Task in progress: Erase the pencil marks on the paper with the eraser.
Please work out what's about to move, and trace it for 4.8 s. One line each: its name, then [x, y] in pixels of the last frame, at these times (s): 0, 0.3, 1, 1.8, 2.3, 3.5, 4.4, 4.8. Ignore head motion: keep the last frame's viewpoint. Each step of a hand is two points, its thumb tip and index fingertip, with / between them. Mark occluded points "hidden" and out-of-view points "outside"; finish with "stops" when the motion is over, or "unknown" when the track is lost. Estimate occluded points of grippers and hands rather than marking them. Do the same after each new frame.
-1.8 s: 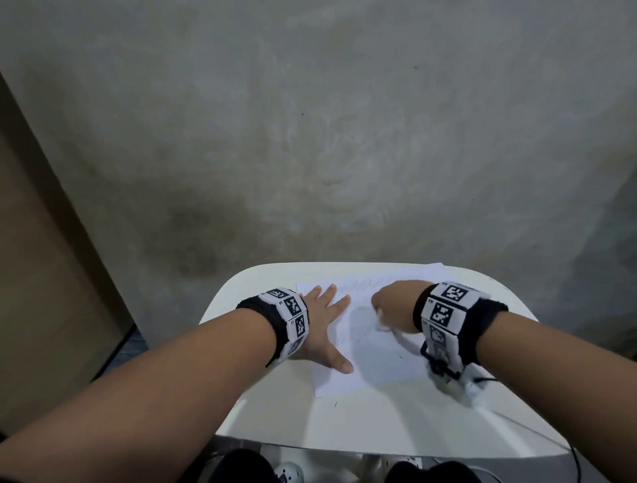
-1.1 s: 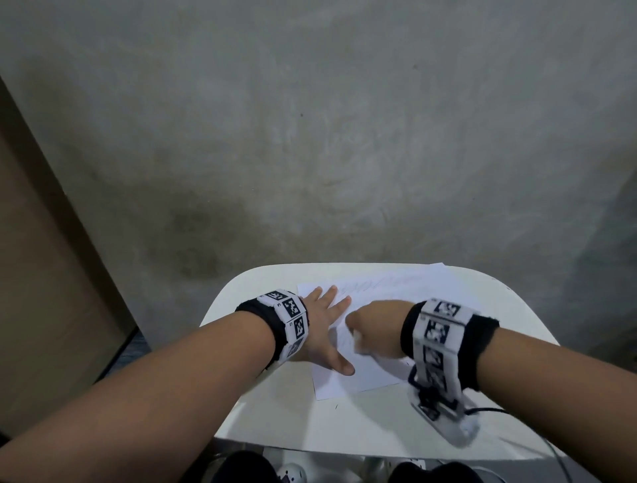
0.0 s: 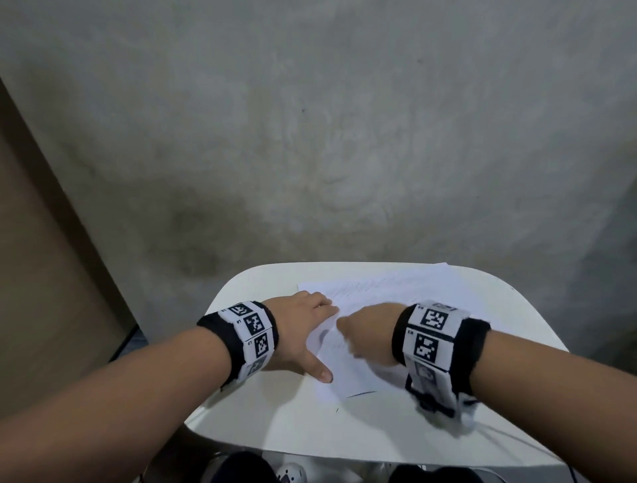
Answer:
small white eraser: [349, 349] [345, 351] [358, 327] hidden hidden [336, 325] [328, 327] [318, 339]
left hand: [331, 377]/[335, 306] [331, 376]/[335, 306] [329, 376]/[336, 306] [330, 377]/[336, 309] [329, 375]/[331, 308] [331, 378]/[338, 309] [322, 373]/[323, 293] [321, 371]/[320, 294]
right hand: [361, 344]/[355, 333] [357, 345]/[355, 336] [360, 325]/[359, 320] [352, 329]/[347, 324] [342, 332]/[338, 323] [335, 325]/[329, 322] [327, 325]/[325, 318] [323, 334]/[316, 322]

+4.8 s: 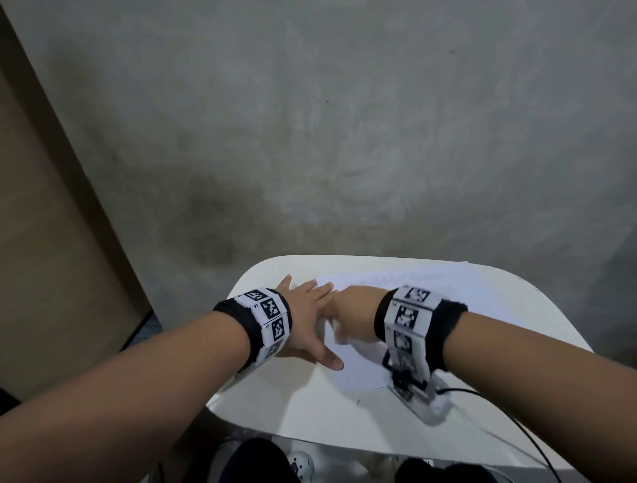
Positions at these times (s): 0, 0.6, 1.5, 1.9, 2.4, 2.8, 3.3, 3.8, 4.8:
small white eraser: [337, 332] [341, 315] [353, 343] [360, 342] [387, 343] [435, 304] [437, 303] [427, 304] [340, 307]
left hand: [340, 364]/[339, 287] [343, 364]/[342, 289] [341, 363]/[338, 286] [341, 363]/[338, 286] [339, 365]/[337, 289] [350, 358]/[336, 293] [394, 358]/[372, 294] [341, 337]/[332, 271] [337, 353]/[336, 282]
right hand: [343, 328]/[336, 316] [344, 316]/[344, 310] [352, 346]/[350, 340] [361, 344]/[362, 341] [389, 352]/[391, 348] [435, 299]/[442, 315] [435, 298]/[443, 317] [424, 303]/[431, 315] [341, 305]/[339, 298]

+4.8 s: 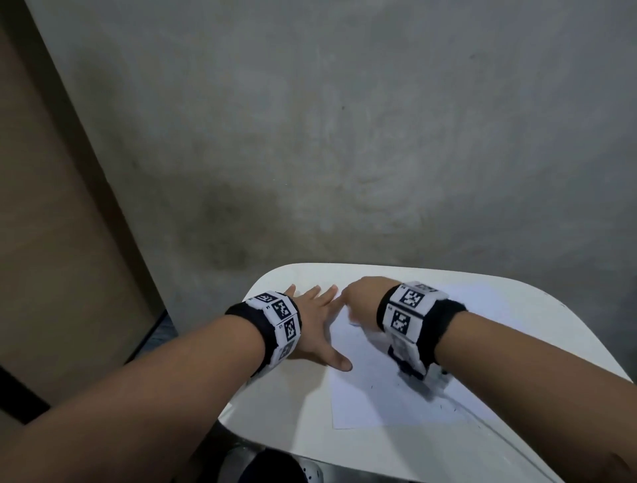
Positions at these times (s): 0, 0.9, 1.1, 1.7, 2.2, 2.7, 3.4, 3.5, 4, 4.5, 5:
small white eraser: [352, 319] [354, 318] [350, 337] [374, 314] [381, 314] [376, 314] [365, 333] [383, 315] [437, 299] [442, 299] [438, 305]
left hand: [349, 367]/[348, 292] [348, 367]/[348, 293] [349, 366]/[347, 291] [348, 365]/[344, 292] [347, 366]/[344, 292] [348, 365]/[345, 293] [348, 365]/[345, 292] [348, 365]/[345, 292] [348, 365]/[345, 290] [424, 399]/[421, 325] [418, 417]/[424, 349]
right hand: [353, 317]/[351, 308] [359, 324]/[360, 317] [362, 324]/[360, 316] [377, 315]/[377, 313] [388, 309]/[388, 310] [380, 312]/[381, 310] [378, 321]/[378, 323] [384, 314]/[384, 317] [439, 292]/[447, 305] [440, 292]/[447, 303] [438, 301]/[444, 306]

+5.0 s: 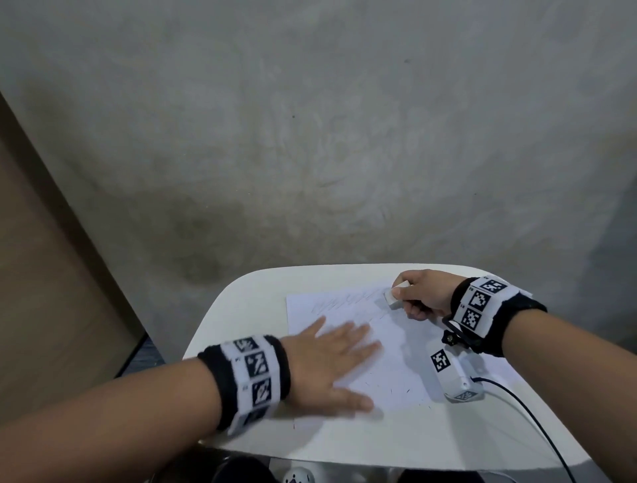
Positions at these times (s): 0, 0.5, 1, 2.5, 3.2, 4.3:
small white eraser: [395, 296] [359, 295] [339, 322] hidden [370, 297] [378, 297]
left hand: [372, 404]/[380, 339] [356, 357]/[353, 290] [351, 360]/[349, 304] [353, 360]/[347, 290] stops
right hand: [396, 292]/[399, 297] [357, 303]/[358, 296] [343, 317]/[340, 311] [357, 312]/[355, 308] [375, 297]/[378, 301] [386, 296]/[388, 299]

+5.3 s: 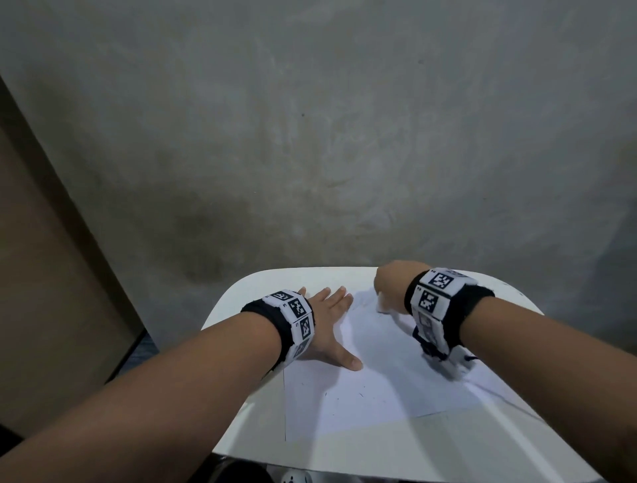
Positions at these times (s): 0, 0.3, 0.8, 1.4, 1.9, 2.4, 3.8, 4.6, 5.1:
small white eraser: [380, 307] [389, 296] [404, 278] [423, 299] [380, 303] [367, 310] [393, 300] [401, 300] [397, 308]
left hand: [359, 364]/[351, 292] [358, 364]/[351, 292] [353, 362]/[348, 290] [415, 392]/[417, 330] [374, 350]/[365, 282] [374, 352]/[370, 282] [374, 352]/[365, 283] stops
right hand: [386, 302]/[394, 301] [369, 307]/[373, 308] [400, 282]/[404, 289] [422, 299]/[428, 310] [380, 305]/[376, 295] [376, 308]/[371, 305] [397, 305]/[398, 303] [405, 306]/[408, 301] [404, 310]/[405, 307]

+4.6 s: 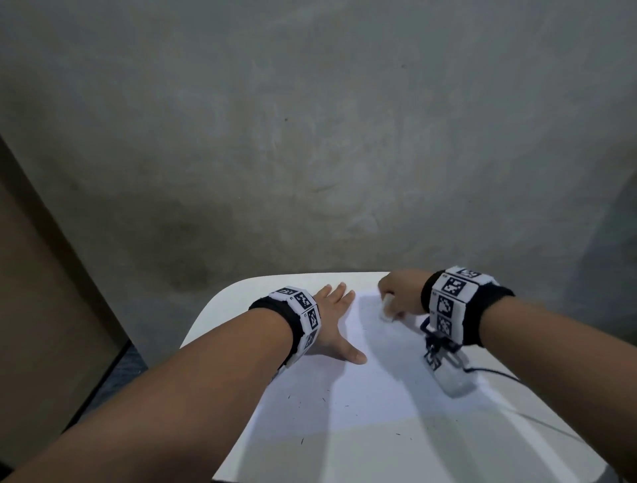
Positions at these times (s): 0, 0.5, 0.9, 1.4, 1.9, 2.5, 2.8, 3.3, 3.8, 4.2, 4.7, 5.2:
small white eraser: [388, 307] [384, 315] [385, 311] [379, 304] [375, 305] [383, 323] [418, 304] [420, 305] [414, 290] [403, 305] [411, 306] [390, 314]
left hand: [361, 360]/[352, 290] [360, 361]/[352, 290] [362, 361]/[352, 289] [363, 361]/[352, 289] [363, 360]/[352, 289] [361, 360]/[351, 290] [361, 359]/[351, 289] [403, 423]/[417, 357] [399, 359]/[385, 289] stops
right hand: [392, 312]/[395, 308] [391, 317]/[392, 314] [390, 313]/[391, 315] [380, 303]/[382, 303] [380, 307]/[386, 306] [388, 320]/[391, 322] [418, 299]/[423, 316] [417, 300]/[422, 313] [412, 292]/[419, 299] [402, 303]/[406, 298] [410, 308]/[412, 301] [394, 318]/[389, 306]

